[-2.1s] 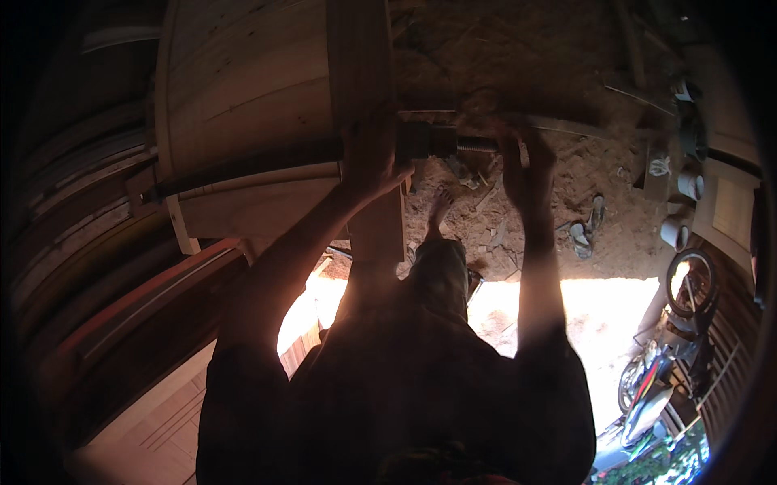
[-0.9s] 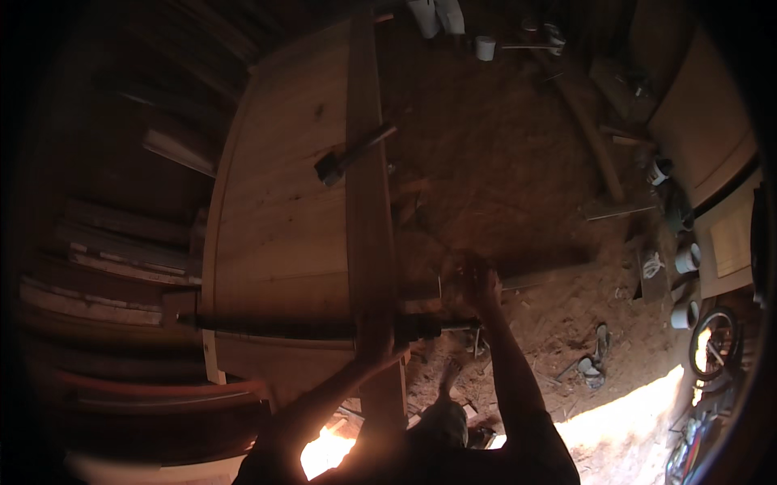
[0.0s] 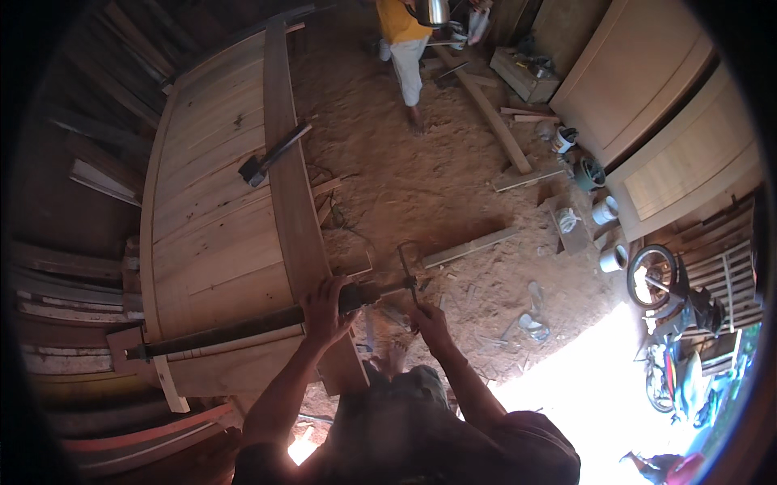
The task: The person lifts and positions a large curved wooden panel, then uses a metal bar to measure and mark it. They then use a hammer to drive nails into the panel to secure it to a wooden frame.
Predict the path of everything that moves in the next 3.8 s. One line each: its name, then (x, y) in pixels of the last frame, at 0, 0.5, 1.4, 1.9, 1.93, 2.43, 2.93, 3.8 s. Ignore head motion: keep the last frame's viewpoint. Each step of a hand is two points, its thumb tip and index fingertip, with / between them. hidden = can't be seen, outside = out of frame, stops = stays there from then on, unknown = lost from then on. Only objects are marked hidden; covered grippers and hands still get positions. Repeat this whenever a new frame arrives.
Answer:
metal bar clamp screw handle: (410, 280) (412, 288) (454, 291) (432, 284) (430, 283) (423, 282) (426, 284) (427, 264)
left hand: (357, 314)/(342, 279) (359, 316)/(347, 283) (369, 311)/(361, 283) (377, 313)/(362, 288) (388, 315)/(370, 291) (438, 292)/(428, 290) (447, 242)/(442, 242) (431, 271)/(429, 280)
right hand: (411, 310)/(407, 313) (419, 293)/(419, 290) (404, 238)/(410, 239) (382, 249)/(386, 247) (380, 249)/(383, 246) (383, 266)/(380, 259) (424, 264)/(422, 273) (395, 227)/(392, 217)

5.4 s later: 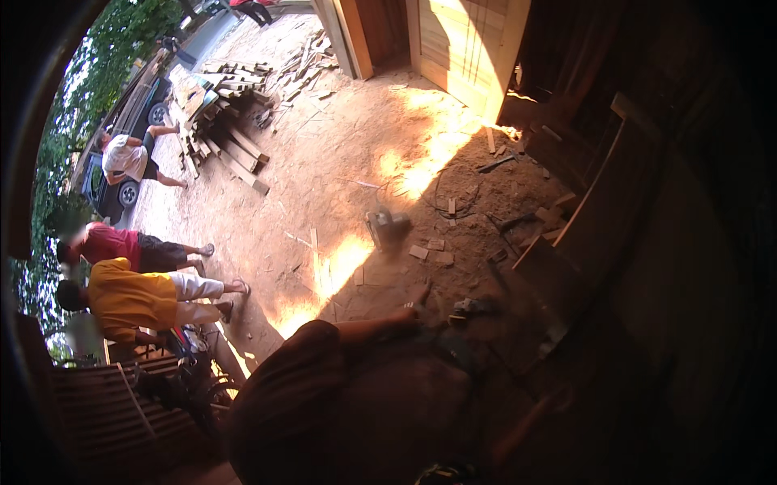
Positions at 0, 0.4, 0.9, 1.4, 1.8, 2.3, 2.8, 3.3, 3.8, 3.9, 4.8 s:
L-shaped metal try square: (497, 269) (497, 269) (497, 269) (508, 272) (452, 280) (410, 327) (393, 281) (357, 280) (365, 264) (365, 266) (341, 279)
left hand: (431, 321)/(424, 322) (412, 318)/(408, 318) (403, 321)/(399, 310) (397, 315)/(394, 311) (404, 319)/(400, 316) (411, 312)/(410, 316) (375, 266)/(378, 270) (347, 262)/(348, 266) (354, 249)/(355, 252) (354, 249)/(355, 252) (324, 270)/(329, 275)
right hand: (562, 386)/(567, 384) (456, 313)/(461, 307) (457, 294)/(458, 295) (500, 278)/(515, 273) (452, 294)/(458, 288) (419, 329)/(416, 318) (484, 287)/(507, 276) (559, 273)/(581, 275) (543, 266)/(553, 259) (542, 267)/(550, 261) (524, 195)/(557, 182)

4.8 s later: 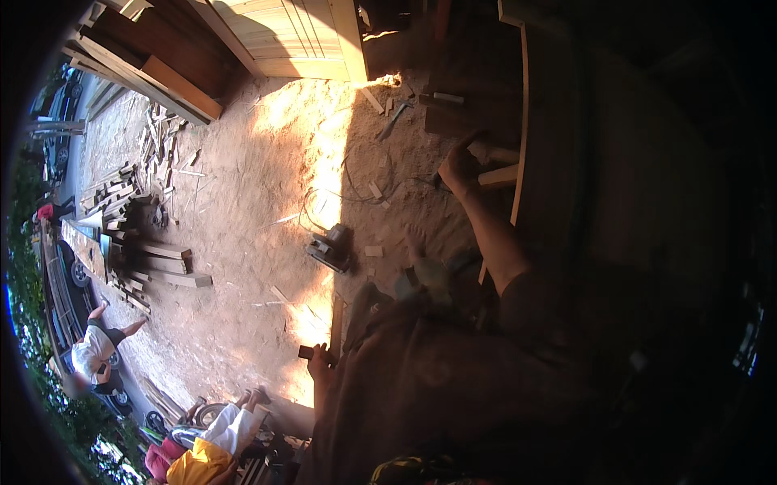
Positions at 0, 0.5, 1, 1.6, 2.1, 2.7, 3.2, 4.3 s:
L-shaped metal try square: (333, 339) (340, 306) (347, 348) (342, 321) (347, 316) (491, 268) (501, 241) (508, 166)
left hand: (314, 344)/(321, 341) (328, 305)/(330, 304) (343, 336)/(353, 336) (330, 319)/(342, 317) (333, 311)/(337, 309) (463, 282)/(467, 278) (498, 280)/(496, 273) (514, 190)/(512, 187)
right hand: (447, 163)/(475, 131) (446, 170)/(449, 169) (487, 134)/(478, 131) (501, 226)/(493, 222) (482, 337)/(480, 330) (531, 358)/(530, 349) (599, 325)/(595, 316) (615, 261)/(609, 254)

